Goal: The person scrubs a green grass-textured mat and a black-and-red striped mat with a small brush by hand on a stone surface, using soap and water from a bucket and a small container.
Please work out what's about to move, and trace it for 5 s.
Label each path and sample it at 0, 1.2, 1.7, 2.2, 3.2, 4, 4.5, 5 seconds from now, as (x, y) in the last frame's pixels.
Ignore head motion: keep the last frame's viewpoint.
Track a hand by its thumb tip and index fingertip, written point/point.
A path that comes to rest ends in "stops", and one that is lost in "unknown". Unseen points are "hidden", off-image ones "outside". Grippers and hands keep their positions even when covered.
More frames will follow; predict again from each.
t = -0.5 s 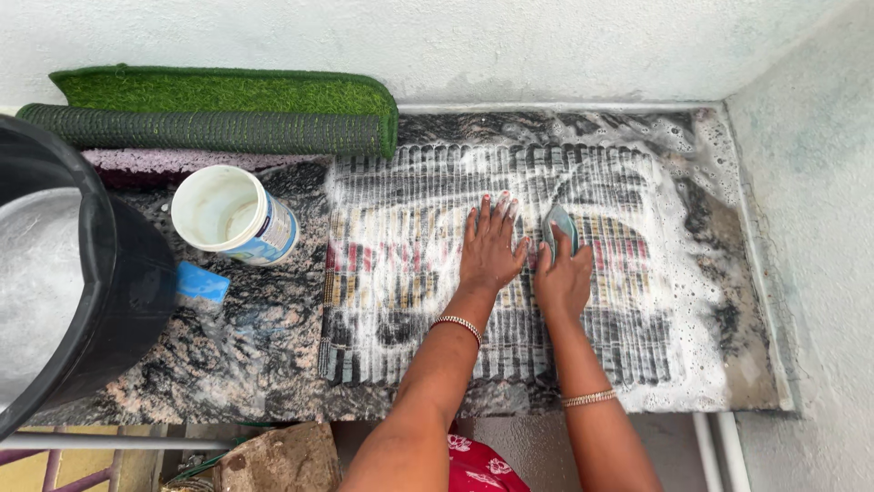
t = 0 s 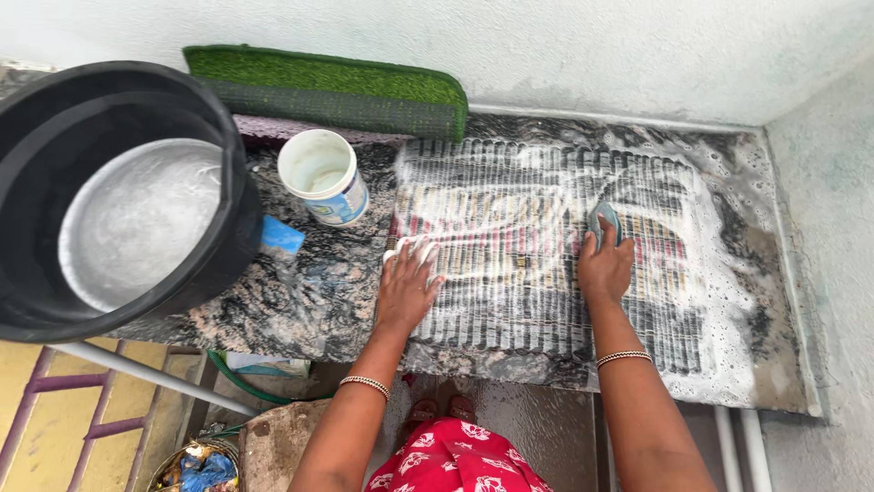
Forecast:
small blue-grey scrub brush: (605, 225) (541, 277) (605, 299) (444, 270) (411, 230) (395, 218) (404, 224) (404, 197)
left hand: (443, 278)/(437, 249) (402, 284)/(397, 254) (402, 281)/(397, 250) (403, 279)/(397, 249) (401, 274)/(395, 249) (398, 270)/(382, 249) stops
right hand: (591, 234)/(604, 221) (523, 290)/(545, 283) (587, 306)/(609, 293) (440, 297)/(454, 278) (413, 247)/(418, 224) (393, 235)/(397, 217) (406, 244)/(405, 225) (398, 216)/(402, 191)

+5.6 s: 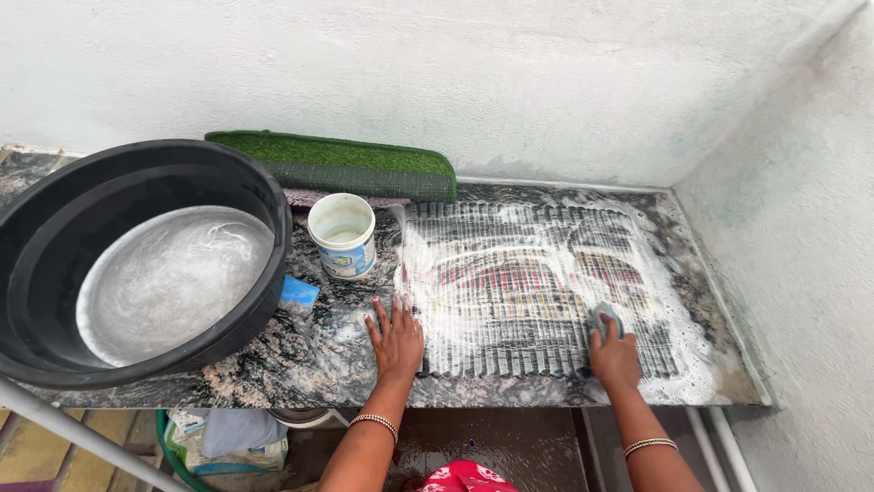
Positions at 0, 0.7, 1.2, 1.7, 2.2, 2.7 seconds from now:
small blue-grey scrub brush: (605, 323) (613, 310) (429, 340) (599, 325) (482, 329) (519, 313)
left hand: (421, 321)/(403, 297) (437, 320)/(427, 292) (413, 322)/(416, 301) stops
right hand: (587, 330)/(597, 313) (599, 316)/(613, 302) (423, 358)/(427, 334) (571, 327)/(593, 320) (473, 349)/(478, 329) (507, 328)/(518, 312)

